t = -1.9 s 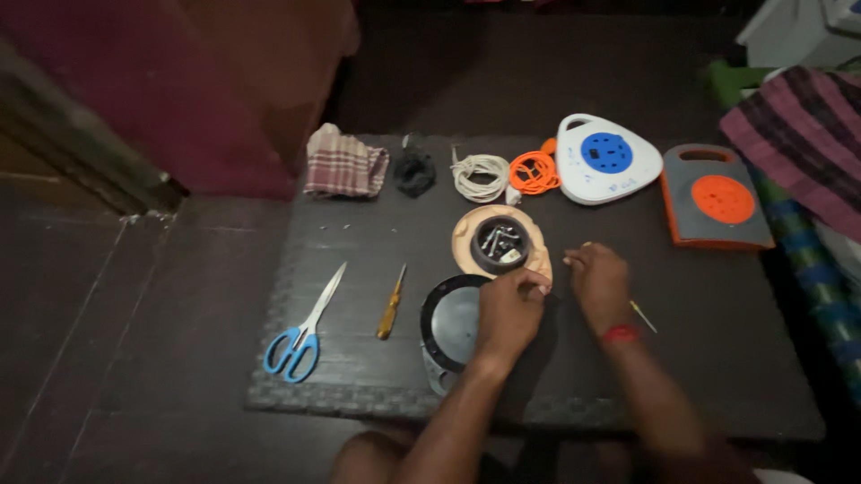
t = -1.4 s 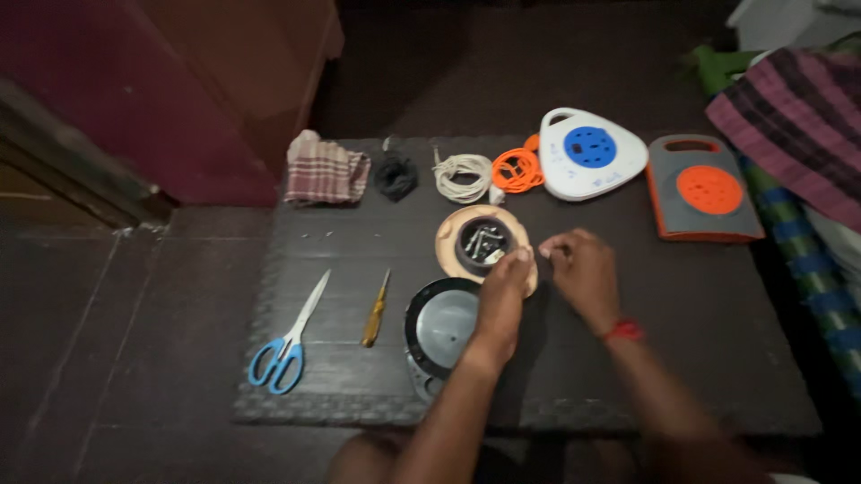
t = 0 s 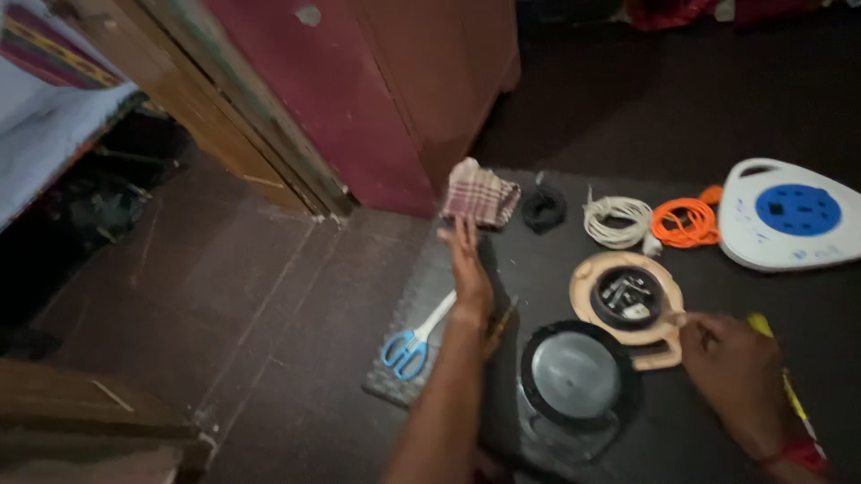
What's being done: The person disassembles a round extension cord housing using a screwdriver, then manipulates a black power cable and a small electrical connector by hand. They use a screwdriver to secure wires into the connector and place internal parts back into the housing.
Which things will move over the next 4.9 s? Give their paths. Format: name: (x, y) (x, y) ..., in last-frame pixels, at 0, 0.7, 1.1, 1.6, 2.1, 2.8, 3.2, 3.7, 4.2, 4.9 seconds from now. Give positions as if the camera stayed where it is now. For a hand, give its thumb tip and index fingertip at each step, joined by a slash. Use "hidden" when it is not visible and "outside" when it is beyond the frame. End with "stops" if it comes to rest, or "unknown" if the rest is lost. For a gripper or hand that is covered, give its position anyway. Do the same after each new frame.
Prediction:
black housing half with handle: (574, 382) (590, 379) (645, 444) (748, 440) (761, 374) (802, 381) stops
peach housing half with handle: (627, 305) (627, 305) (627, 305) (627, 305) (627, 305) (586, 408) (579, 401) (596, 391) (584, 377) (618, 399)
dark plastic ring: (627, 297) (627, 297) (627, 297) (627, 297) (627, 297) (601, 396) (590, 386) (746, 353) (852, 377) outside
black socket disc with metal contacts: (627, 300) (627, 300) (627, 300) (627, 300) (627, 300) (597, 393) (592, 385) (606, 375) (605, 368) (632, 400)
left hand: (451, 234)/(456, 205) (595, 435)/(569, 372) outside/(643, 449) (708, 430)/(701, 372) (651, 421)/(638, 355) (551, 351)/(550, 347) (549, 345)/(551, 336) (607, 374)/(599, 341) (600, 396)/(591, 340) (612, 360)/(610, 354)
right hand: (687, 322)/(678, 308) (836, 396)/(846, 406) outside (716, 460)/(736, 406) (735, 393)/(776, 351) (593, 434)/(604, 349) (580, 412)/(595, 335) (747, 339)/(747, 325) (769, 394)/(812, 340) (657, 416)/(651, 374)

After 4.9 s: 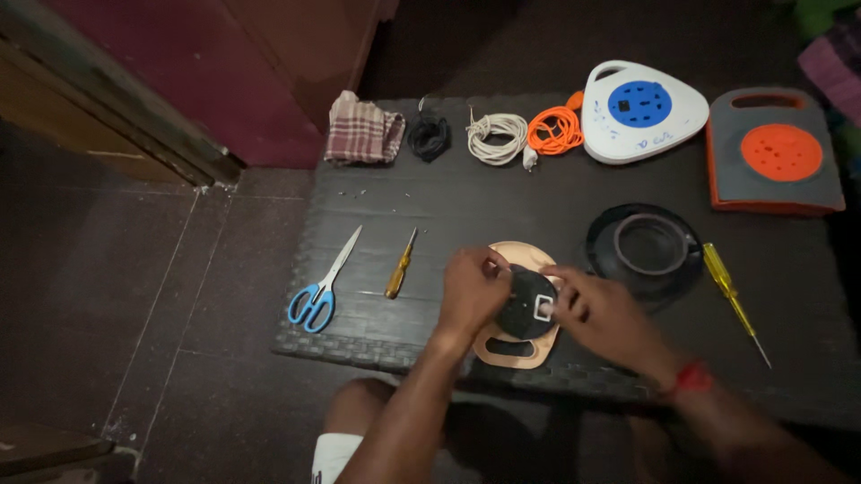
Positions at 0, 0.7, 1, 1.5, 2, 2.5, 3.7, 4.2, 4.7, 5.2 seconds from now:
black housing half with handle: (642, 255) (642, 255) (642, 255) (642, 255) (642, 255) (642, 255) (642, 255) (636, 216) (636, 246) (656, 251)
peach housing half with handle: (517, 305) (532, 317) (505, 310) (473, 311) (465, 302) stops
dark plastic ring: (651, 245) (651, 245) (651, 245) (651, 245) (651, 245) (651, 245) (651, 245) (660, 213) (649, 243) (668, 250)
black socket disc with metal contacts: (526, 302) (572, 271) (591, 270) (610, 265) (578, 306) (558, 302) (563, 304) (569, 296) (557, 284) (559, 286)
long yellow screwdriver: (730, 294) (730, 294) (730, 294) (730, 294) (730, 294) (730, 294) (660, 274) (662, 287) (681, 265) (714, 265)
left hand: (507, 271)/(506, 267) (510, 271)/(509, 265) (497, 288)/(497, 271) (476, 283)/(481, 270) (548, 301)/(545, 260) (524, 288)/(526, 280) (544, 319)/(559, 277) (555, 295)/(566, 270) (551, 285)/(556, 262) (548, 264)/(540, 241)
right hand: (550, 312)/(542, 277) (576, 265)/(572, 284) (613, 256)/(591, 259) (630, 255)/(611, 254) (587, 286)/(583, 276) (594, 276)/(590, 269) (642, 244)/(640, 253) (626, 259)/(653, 268) (658, 264)/(673, 262) (707, 251)/(739, 241)

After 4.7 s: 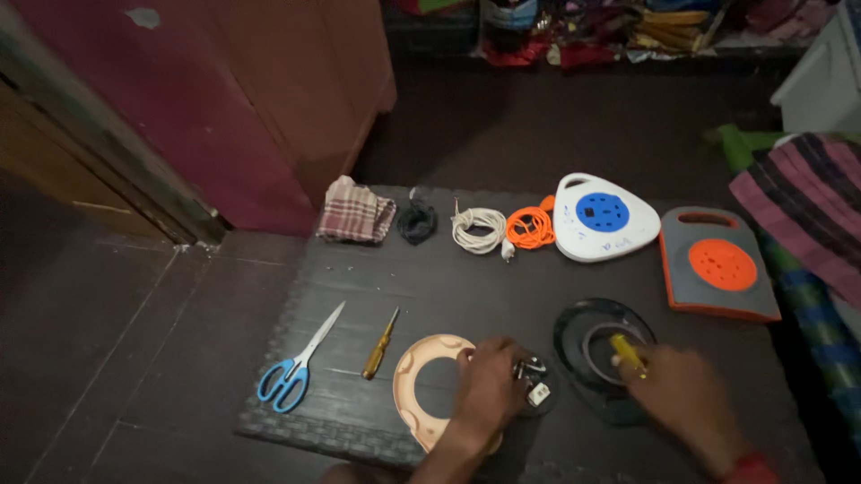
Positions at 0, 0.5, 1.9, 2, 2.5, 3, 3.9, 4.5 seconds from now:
black housing half with handle: (603, 352) (627, 356) stops
peach housing half with handle: (441, 389) (441, 389) (469, 423) (472, 423) (495, 345) (513, 304) stops
dark plastic ring: (613, 354) (635, 355) stops
long yellow screwdriver: (642, 370) (670, 369) (688, 358) stops
left hand: (526, 382)/(530, 359) (523, 361)/(516, 338) (451, 357)/(456, 351) (446, 353)/(452, 351) (437, 328)/(437, 317) (487, 313)/(476, 292) (440, 306)/(406, 267) (412, 302)/(403, 283)
right hand: (622, 365)/(635, 364) (664, 355)/(690, 347) (533, 359)/(536, 338) (539, 362)/(540, 337) (574, 317)/(557, 331) (567, 323)/(576, 297) (472, 322)/(475, 287) (447, 299)/(448, 264)

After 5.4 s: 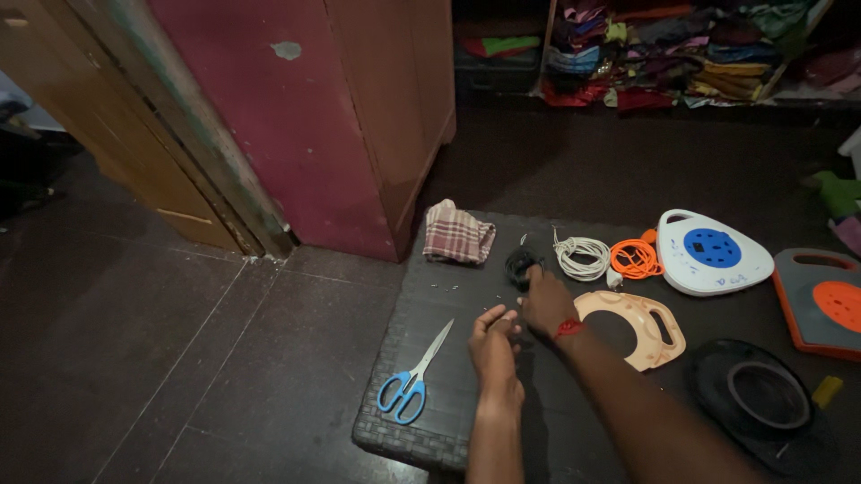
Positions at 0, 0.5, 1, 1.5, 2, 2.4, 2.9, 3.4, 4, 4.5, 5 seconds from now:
long yellow screwdriver: (823, 395) (823, 395) (823, 395) (823, 395) (823, 395) (823, 395) (823, 395) (823, 395) (823, 395) (823, 395) outside
coiled black cable: (523, 268) (515, 276) (660, 355) (706, 435) (715, 438) stops
coiled white cable: (583, 258) (583, 258) (583, 258) (583, 258) (583, 258) (583, 254) (512, 238) (518, 244) stops
coiled orange cable: (635, 258) (635, 258) (635, 258) (635, 258) (635, 258) (629, 253) (604, 244) (581, 248) stops
white and blue extension reel: (712, 254) (712, 254) (712, 254) (712, 254) (712, 254) (712, 254) (712, 254) (712, 254) (681, 247) (671, 257) (671, 257)
grey and orange extension reel: (826, 304) (826, 304) (826, 304) (826, 304) (826, 304) (826, 304) (826, 304) (826, 304) (803, 278) (753, 266) (753, 266)
left hand: (510, 318)/(505, 306) (510, 319)/(507, 307) (542, 331)/(544, 319) (624, 370)/(622, 366) (577, 327)/(569, 302) (599, 290)/(588, 257) (527, 272)/(508, 243) (679, 294)/(678, 244) (717, 280)/(704, 260) (725, 323)/(712, 284) outside/(716, 480)
right hand: (521, 300)/(530, 274) (522, 301)/(530, 283) (659, 391)/(678, 380) (717, 479)/(728, 448) (638, 307)/(654, 287) (604, 279)/(626, 259) (575, 276)/(600, 244) (754, 276)/(781, 247) (819, 320)/(850, 284) outside outside

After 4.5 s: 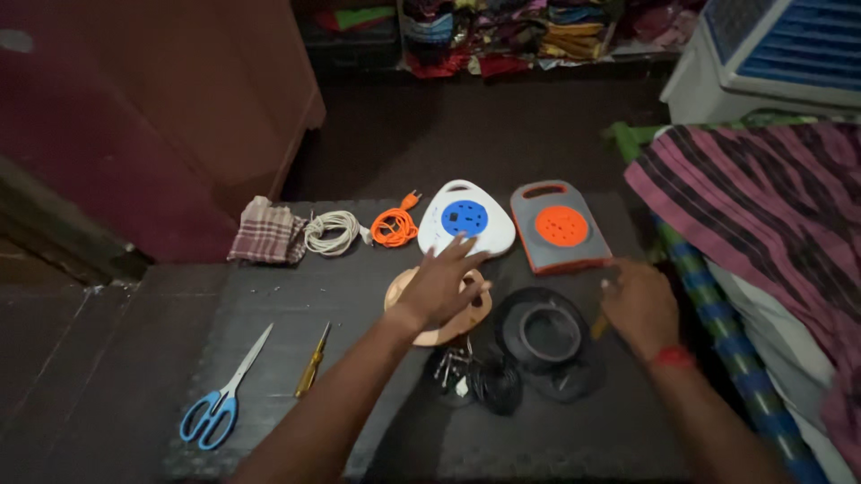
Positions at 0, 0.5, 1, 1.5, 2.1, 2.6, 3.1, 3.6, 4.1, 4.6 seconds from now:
long yellow screwdriver: (597, 328) (650, 392) (534, 441) (321, 346) (271, 384) (280, 375) (281, 369) (283, 363) (280, 367) (273, 359)
short amber screwdriver: (313, 364) (313, 364) (313, 364) (313, 364) (313, 364) (313, 364) (287, 368) (287, 365) (287, 372) (278, 363)
left hand: (486, 285)/(483, 252) (491, 483)/(469, 422) outside/(504, 459) (316, 368)/(318, 369) (259, 394)/(257, 388) (282, 389)/(263, 385) (279, 369)/(257, 365) (288, 389)/(271, 373) (294, 382)/(270, 375) (297, 381)/(276, 379)
right hand: (607, 288)/(609, 266) (694, 412)/(712, 414) outside (356, 419)/(364, 397) (303, 411)/(296, 377) (322, 366)/(350, 328) (311, 327)/(329, 294) (298, 319)/(306, 286) (290, 333)/(291, 302) (291, 314)/(318, 277)

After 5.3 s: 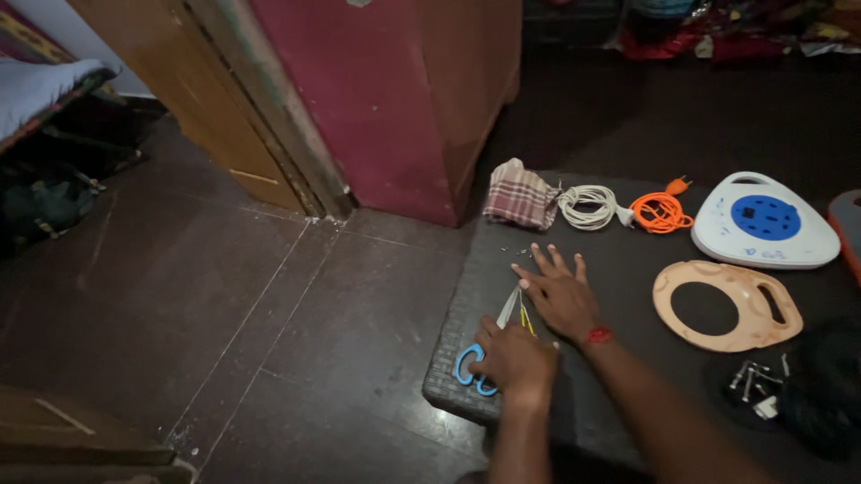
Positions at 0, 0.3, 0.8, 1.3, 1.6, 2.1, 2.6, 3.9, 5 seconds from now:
black housing half with handle: (831, 379) (831, 379) (831, 379) (831, 379) (831, 379) (825, 424) outside stops
peach housing half with handle: (724, 307) (724, 307) (724, 307) (724, 307) (724, 307) (724, 307) (724, 307) (724, 307) (770, 321)
dark plastic ring: outside outside outside outside outside (838, 423) (812, 408) outside outside
black socket disc with metal contacts: (755, 389) (755, 389) (755, 389) (766, 401) (773, 403) (718, 410) (667, 417) (613, 388) (589, 380)
long yellow screwdriver: (522, 319) (526, 312) (538, 367) stops
short amber screwdriver: (529, 323) (531, 314) (549, 360) stops
blue-handled scissors: (494, 339) (495, 335) (506, 354) stops
coiled black cable: (811, 419) (811, 419) (811, 419) (811, 419) (811, 419) (759, 439) (692, 438) (655, 369) (653, 364)
left hand: (554, 344)/(517, 336) (560, 341)/(521, 323) (650, 374)/(642, 329) (797, 450)/(793, 389) (806, 450)/(807, 380) (795, 438)/(777, 384) (730, 424)/(695, 400) (663, 360)/(633, 354) (680, 359)/(665, 337)
right hand: (524, 284)/(515, 267) (557, 302)/(553, 266) outside outside outside (819, 460)/(824, 440) (820, 410)/(825, 407) outside (798, 374)/(789, 358)

